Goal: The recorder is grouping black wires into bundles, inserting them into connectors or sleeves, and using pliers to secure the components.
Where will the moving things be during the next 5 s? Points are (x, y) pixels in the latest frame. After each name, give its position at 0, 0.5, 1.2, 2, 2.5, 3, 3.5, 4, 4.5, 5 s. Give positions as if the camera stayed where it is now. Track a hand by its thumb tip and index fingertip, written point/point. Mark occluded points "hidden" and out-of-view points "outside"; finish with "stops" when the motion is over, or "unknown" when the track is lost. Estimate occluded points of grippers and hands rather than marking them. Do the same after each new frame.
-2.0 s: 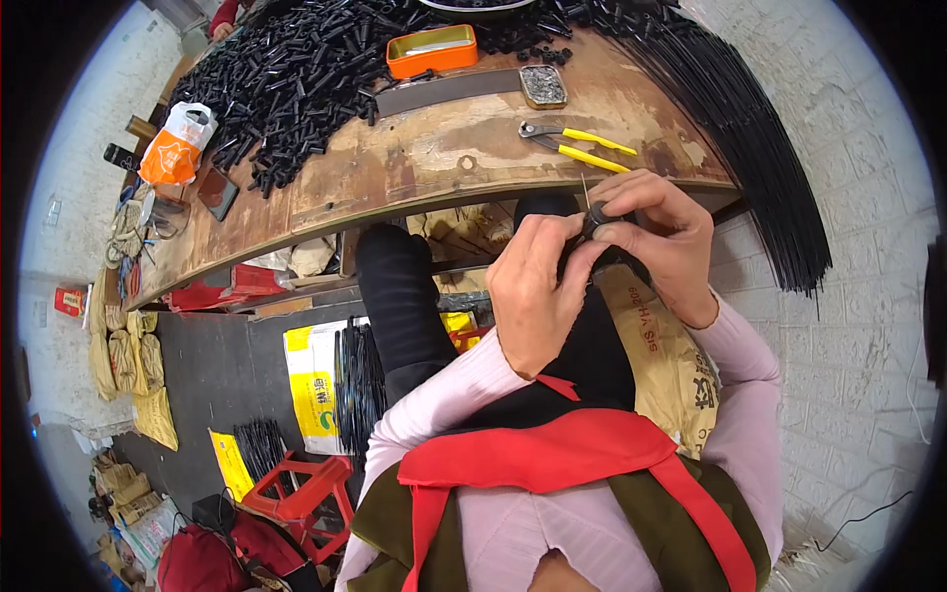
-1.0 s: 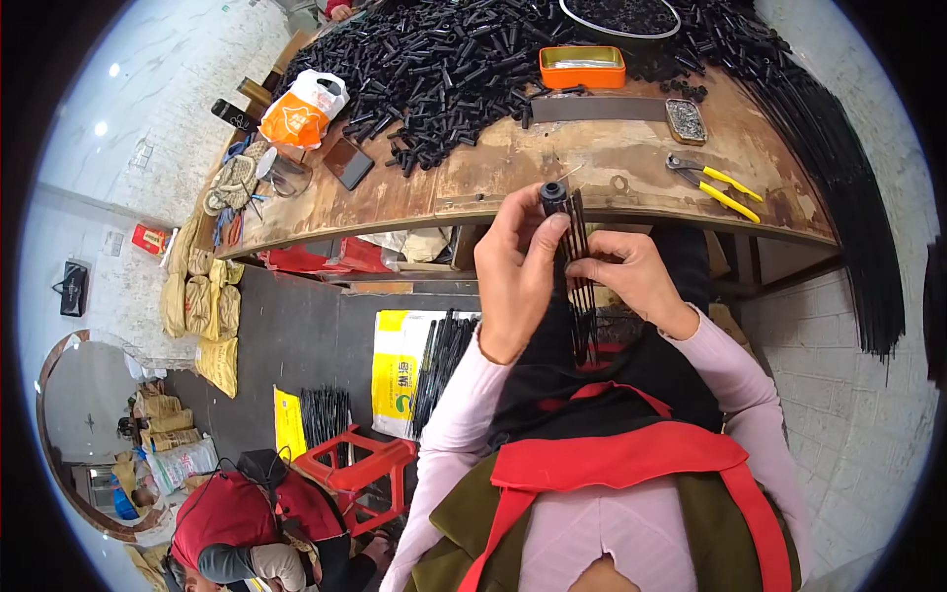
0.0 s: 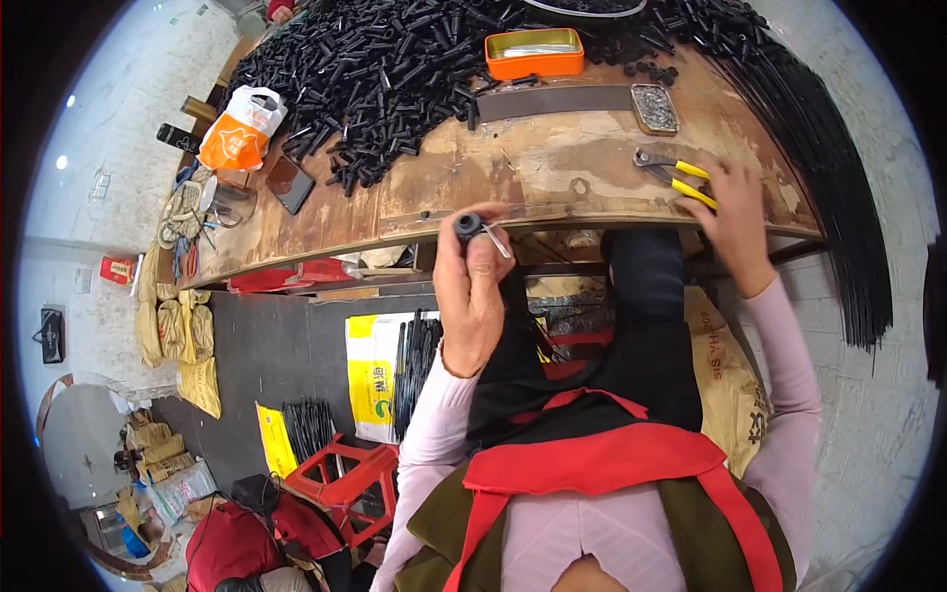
yellow-handled pliers: (681, 176) (655, 249) (643, 305) (623, 331) (651, 370) (639, 405) (628, 392) (618, 388) (610, 360) (629, 363)
black wire bundle with round connector: (479, 244) (504, 276) (528, 315) (534, 329) (554, 349) (542, 361) (534, 351) (532, 352) (535, 332) (532, 337)
left hand: (484, 231)/(497, 209) (537, 264)/(531, 268) (553, 312)/(539, 313) (572, 349)/(577, 288) (584, 379)/(593, 321) (568, 394)/(588, 326) (557, 380)/(586, 323) (553, 386)/(583, 309) (547, 346)/(558, 319) (552, 356)/(554, 326)
right hand: (693, 199)/(699, 168) (658, 261)/(644, 235) (670, 293)/(641, 248) (647, 309)/(611, 270) (671, 407)/(645, 364) (666, 439)/(635, 400) (639, 430)/(622, 379) (636, 427)/(618, 380) (598, 361)/(604, 341) (631, 377)/(636, 361)

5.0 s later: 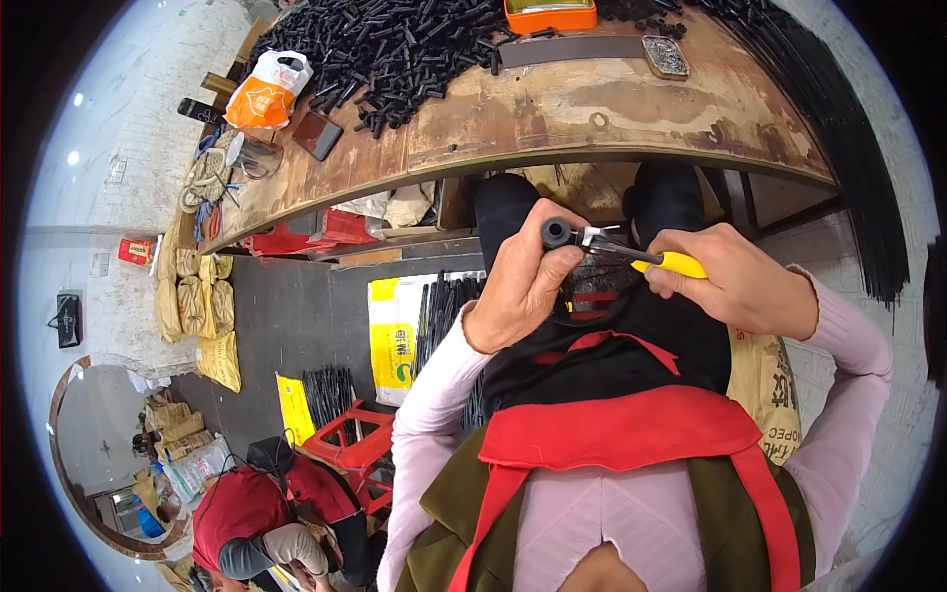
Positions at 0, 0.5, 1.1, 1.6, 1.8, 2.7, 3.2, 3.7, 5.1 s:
yellow-handled pliers: (654, 260) (638, 239) (669, 51) (696, 62) (680, 111) (686, 162) (665, 186) (662, 186) (674, 250)
black wire bundle with round connector: (556, 237) (516, 187) (553, 167) (557, 224) (569, 211) (576, 200) (590, 198) (586, 197) (597, 200)
left hand: (578, 248)/(577, 231) (524, 190)/(546, 179) (567, 167)/(579, 167) (574, 224)/(588, 213) (575, 216)/(587, 176) (570, 199)/(606, 175) (583, 197)/(614, 168) (585, 201)/(607, 164) (596, 199)/(617, 215)
right hand: (657, 281)/(661, 271) (652, 229)/(660, 219) (672, 61)/(677, 61) (675, 58)/(670, 68) (653, 134)/(643, 135) (634, 192)/(630, 184) (620, 201)/(615, 197) (613, 204)/(609, 198) (674, 258)/(659, 251)

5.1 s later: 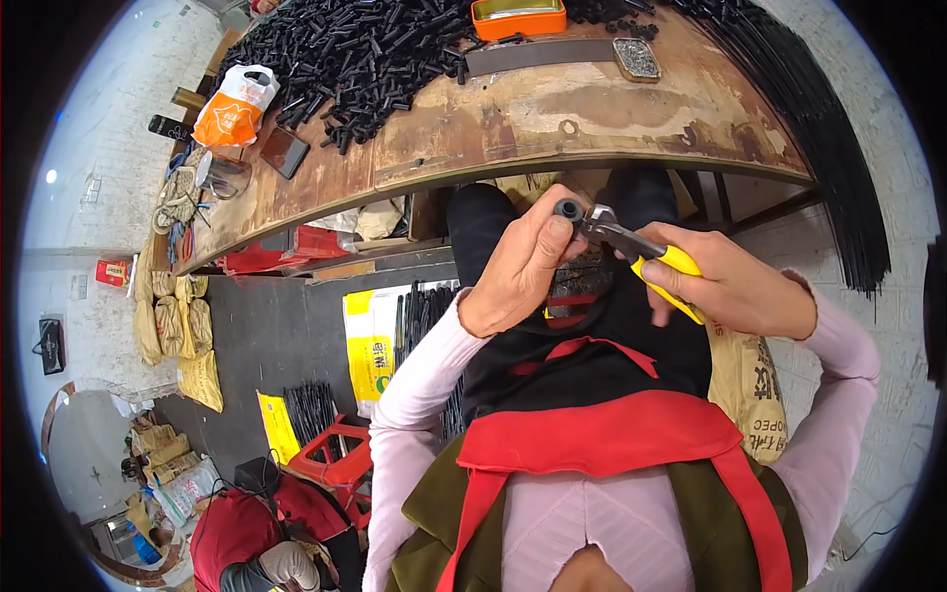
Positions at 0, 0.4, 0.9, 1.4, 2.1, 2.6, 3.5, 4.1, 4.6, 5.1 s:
yellow-handled pliers: (648, 259) (642, 294) (671, 272) (718, 114) (734, 136) stops
black wire bundle with round connector: (568, 215) (556, 247) (583, 244) (262, 297) (429, 340) hidden hidden hidden hidden hidden
bundle of long black wires: hidden hidden hidden hidden (818, 127) (828, 34) outside (371, 42) (437, 26) (438, 32)
left hand: (566, 216)/(589, 228) (556, 257)/(583, 250) (583, 247)/(599, 240) (157, 168)/(200, 135) (434, 302)/(431, 288) (435, 280)/(429, 256) (470, 95)/(519, 92) (388, 168)/(424, 172) (373, 136)/(390, 139) (433, 139)/(453, 144)
right hand: (648, 271)/(633, 262) (636, 310)/(620, 332) (664, 290)/(646, 259) (722, 134)/(730, 127) (824, 125)/(828, 124) (828, 51)/(835, 61) outside outside unknown

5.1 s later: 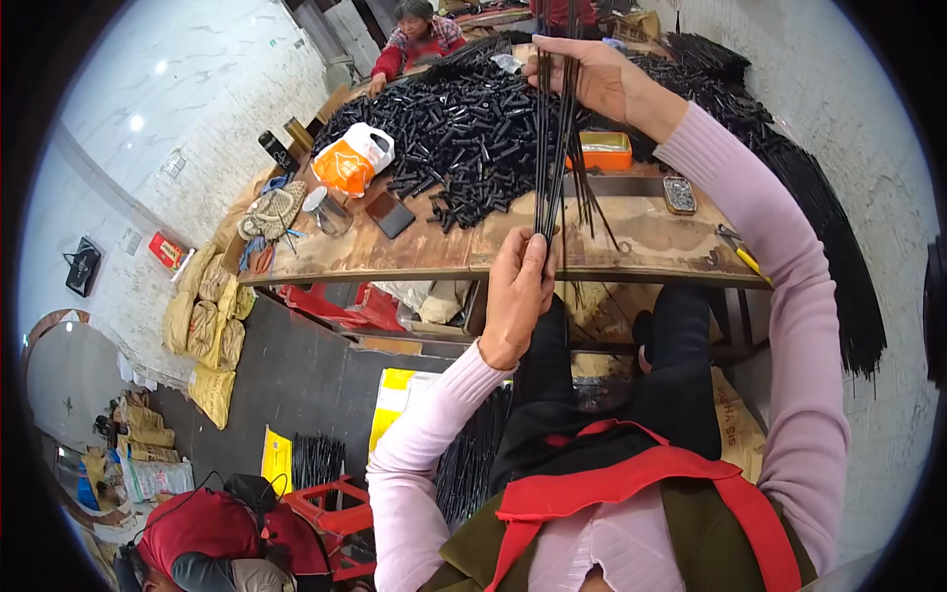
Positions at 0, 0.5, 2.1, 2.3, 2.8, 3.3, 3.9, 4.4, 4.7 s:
bundle of long black wires: (553, 163) (601, 196) (585, 240) (595, 246) (596, 232) (600, 203) (593, 218) stops
thin silver metal pin: hidden hidden hidden hidden hidden (581, 154) (594, 165) (615, 185) (602, 188)
left hand: (539, 236)/(549, 243) (588, 232)/(613, 236) (574, 166)/(596, 174) (564, 230)/(573, 224) (603, 230)/(608, 212) (618, 254)/(625, 209) (597, 199)/(598, 181) (593, 192)/(597, 180) (603, 199)/(608, 184)
right hand: (538, 36)/(526, 51) (592, 33)/(570, 61) (595, 273)/(584, 273) (593, 266)/(586, 261) (611, 244)/(601, 235) (592, 151)/(593, 150) (632, 175)/(609, 153) (652, 200)/(609, 169) (642, 200)/(615, 172)

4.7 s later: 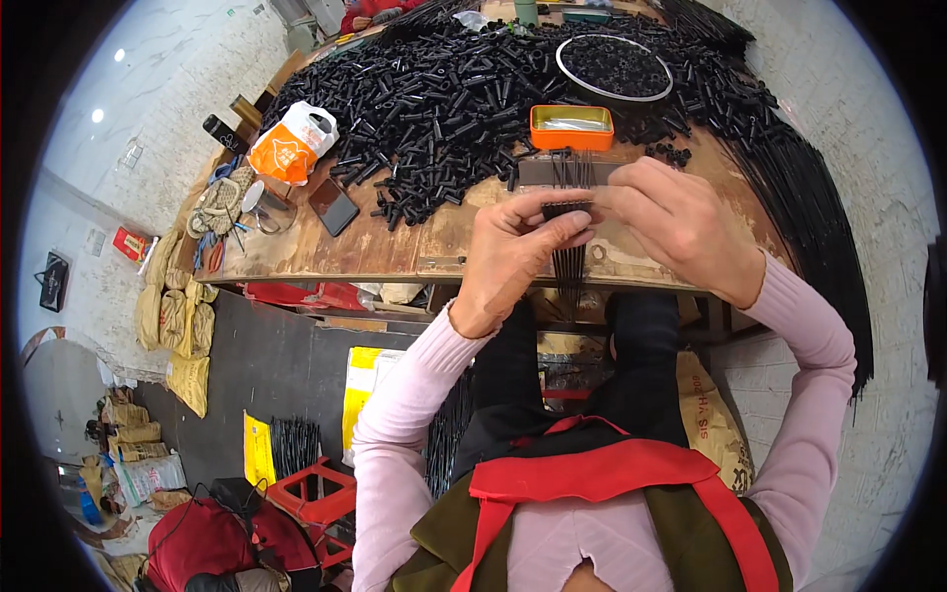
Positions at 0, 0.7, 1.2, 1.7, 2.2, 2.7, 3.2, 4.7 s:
bundle of long black wires: (568, 244) (573, 237) (573, 240) (572, 245) (574, 241) (573, 241) (572, 243) (569, 285)
thin silver metal pin: (577, 204) (567, 234) (613, 319) (590, 342) (584, 338) (587, 335) (589, 337) (564, 424)
thin silver metal pin: hidden hidden (560, 125) (572, 128) (570, 152) (565, 151) (582, 150) (565, 159)
left hand: (578, 215)/(586, 193) (568, 295)/(580, 231) (570, 299)/(598, 239) (556, 269)/(601, 238) (555, 266)/(600, 238) (557, 267)/(601, 236) (556, 283)/(600, 237) (548, 282)/(595, 242)
right hand: (629, 221)/(597, 187) (636, 172)/(628, 159) (576, 121)/(574, 118) (598, 141)/(585, 130) (609, 170)/(589, 154) (604, 168)/(586, 154) (605, 160)/(597, 147) (612, 169)/(591, 155)

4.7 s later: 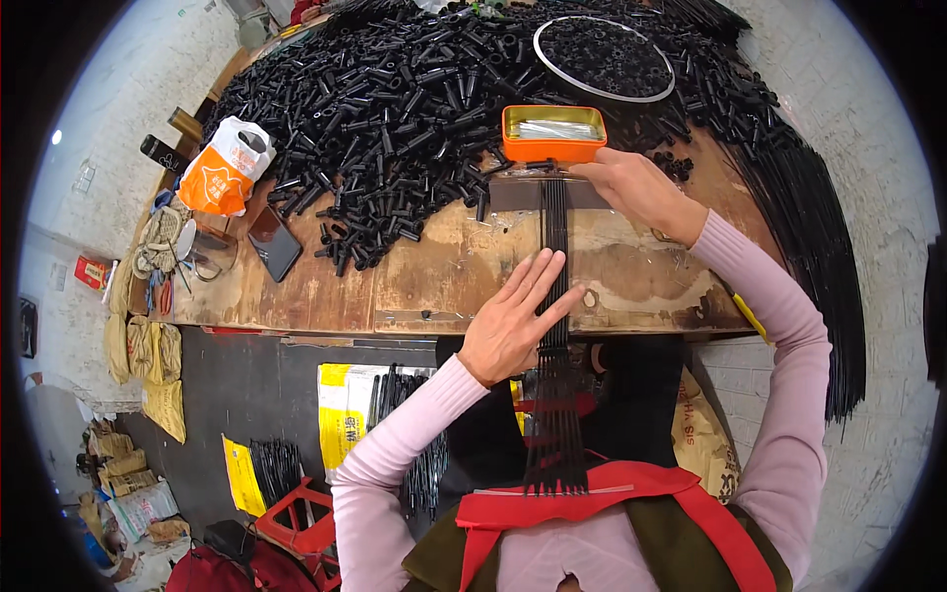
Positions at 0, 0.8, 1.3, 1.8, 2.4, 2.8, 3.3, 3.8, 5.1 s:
bundle of long black wires: (555, 334) (555, 337) (556, 337) (556, 338) (556, 338) (555, 339) (555, 336) (638, 266) (585, 307)
thin silver metal pin: (553, 491) (553, 498) (558, 498) (559, 500) (560, 496) (563, 498) (562, 473) hidden hidden
left hand: (528, 327)/(586, 283) (530, 327)/(586, 285) (533, 327)/(586, 285) (534, 329)/(586, 285) (534, 328)/(585, 284) (532, 332)/(584, 285) (504, 326)/(538, 253) (559, 203)/(588, 218) (569, 429)/(577, 418)
right hand: (603, 185)/(578, 168) (599, 182)/(580, 169) (590, 175)/(576, 167) (585, 175)/(574, 167) (609, 179)/(603, 169) (607, 177)/(598, 170) (617, 264)/(586, 206) (673, 188)/(629, 181) (585, 353)/(565, 365)

